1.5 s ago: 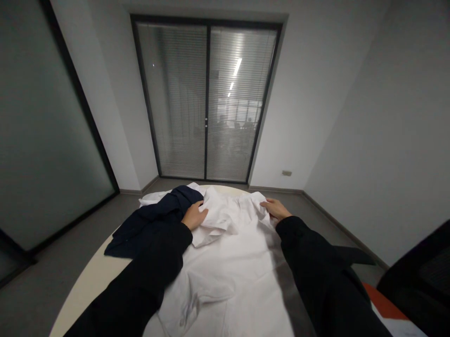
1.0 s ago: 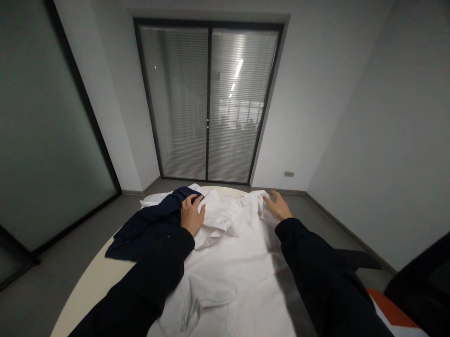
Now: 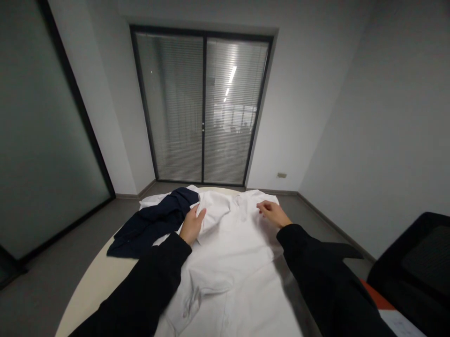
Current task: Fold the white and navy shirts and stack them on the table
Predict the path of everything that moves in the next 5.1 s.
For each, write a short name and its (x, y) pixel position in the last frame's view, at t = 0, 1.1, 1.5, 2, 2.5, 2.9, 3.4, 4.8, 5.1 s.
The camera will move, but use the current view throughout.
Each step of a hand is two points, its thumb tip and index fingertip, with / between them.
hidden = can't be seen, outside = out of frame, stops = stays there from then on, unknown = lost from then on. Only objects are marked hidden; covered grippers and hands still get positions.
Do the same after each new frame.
white button-up shirt: (231, 266) (231, 275) (234, 276) (236, 276) (235, 276) (235, 275) (236, 277) stops
left hand: (206, 210)/(207, 204) (211, 223)/(204, 216) (200, 216)/(197, 210) (194, 209)/(194, 207) (233, 256)/(232, 240) (208, 308)/(235, 269) (194, 313)/(206, 268) (251, 313)/(253, 283) (259, 318)/(265, 288)
right hand: (258, 207)/(258, 208) (268, 284)/(264, 278) (285, 307)/(279, 298) (290, 305)/(287, 294) (281, 230)/(290, 238) (287, 232)/(289, 236) stops

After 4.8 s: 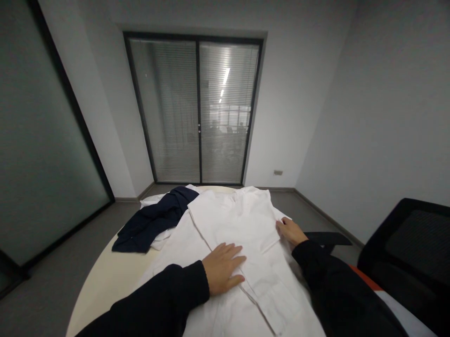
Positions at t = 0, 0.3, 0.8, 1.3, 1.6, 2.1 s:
left hand: (242, 285)/(245, 263) (249, 290)/(255, 266) (248, 285)/(253, 262) (256, 287)/(256, 267) (255, 286)/(257, 264) (254, 289)/(265, 268)
right hand: (278, 222)/(279, 227) (278, 221)/(280, 225) (280, 217)/(280, 222) (274, 218)/(278, 216) (263, 211)/(267, 203) (242, 225)/(242, 218)

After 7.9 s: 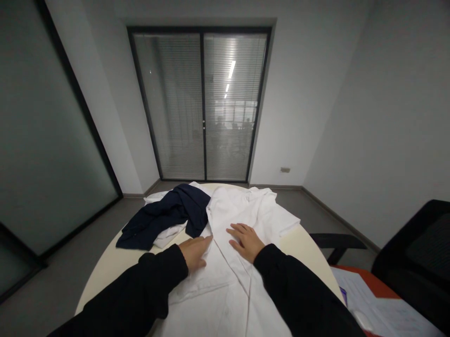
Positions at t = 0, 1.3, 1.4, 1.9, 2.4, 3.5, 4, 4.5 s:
white button-up shirt: (232, 262) (232, 261) (232, 261) (232, 260) (229, 259) (233, 249) (231, 243) (232, 243)
right hand: (232, 241)/(228, 230) (210, 230)/(221, 224) (202, 229)/(215, 218) (222, 230)/(223, 235) (218, 237)/(218, 236) (233, 191)/(236, 189) (227, 185)/(229, 184) (235, 190)/(231, 179)

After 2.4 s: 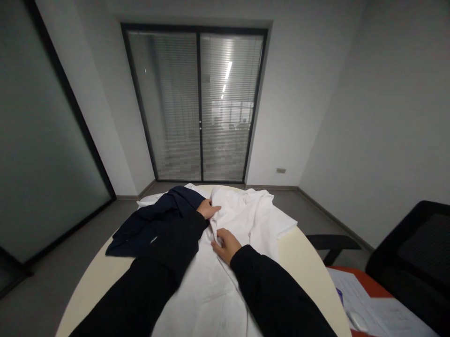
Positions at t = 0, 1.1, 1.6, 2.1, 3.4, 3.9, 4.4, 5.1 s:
white button-up shirt: (225, 266) (229, 255) (227, 248) (229, 249) (233, 266) stops
left hand: (218, 207)/(214, 203) (225, 221)/(226, 212) stops
right hand: (214, 243)/(214, 242) (229, 194)/(232, 192) (223, 187)/(225, 186) (231, 192)/(227, 181) (230, 231)/(229, 220) (231, 232)/(228, 226) (234, 231)/(231, 226) (253, 233)/(245, 229)

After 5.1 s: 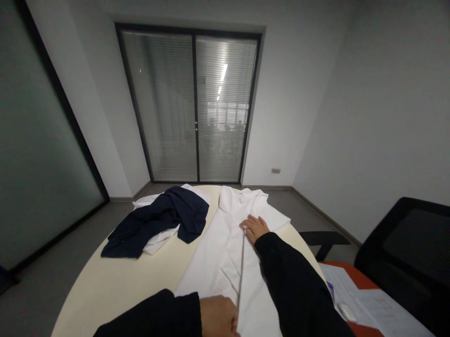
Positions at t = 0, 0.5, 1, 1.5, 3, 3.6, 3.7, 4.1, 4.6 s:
white button-up shirt: (230, 264) (230, 264) (230, 262) (229, 257) (236, 251) (234, 251) (233, 252) (229, 260) (230, 268)
left hand: outside outside outside/(259, 328) (248, 323)/(263, 299) (236, 252)/(239, 236) (224, 238)/(226, 227) (224, 234)/(225, 221) (203, 203)/(212, 210) (210, 230)/(212, 226)
right hand: (249, 230)/(241, 227) (248, 226)/(243, 225) (248, 230)/(242, 224) (249, 220)/(246, 211) (253, 189)/(254, 185) (252, 194)/(250, 190) (252, 200)/(249, 196) (251, 241)/(244, 241) (243, 270)/(240, 261)

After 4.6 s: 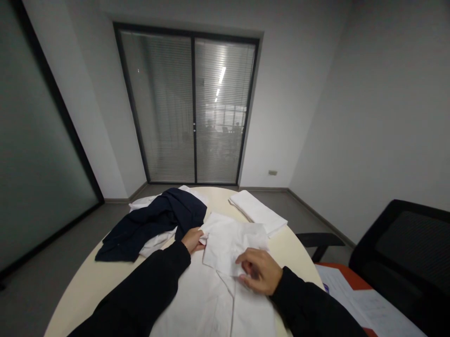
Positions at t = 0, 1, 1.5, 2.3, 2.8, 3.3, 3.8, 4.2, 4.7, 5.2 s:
white button-up shirt: (228, 271) (227, 276) (227, 277) (228, 275) (228, 278) (225, 278) (226, 280) (225, 284) (226, 276) (227, 277)
left hand: (208, 232)/(210, 229) (210, 241)/(206, 233) (210, 247)/(211, 236) (211, 241)/(211, 232) (209, 254)/(210, 251) (204, 264)/(205, 257) (208, 254)/(209, 254) (205, 273)/(206, 266) (209, 250)/(208, 254) (210, 255)/(213, 252)
right hand: (242, 273)/(238, 264) (258, 263)/(255, 248) (252, 266)/(249, 255) (262, 250)/(260, 244) (254, 271)/(253, 268) (249, 272)/(243, 264) (249, 262)/(248, 257) (256, 277)/(249, 271) (250, 259)/(246, 255) (251, 256)/(249, 252)

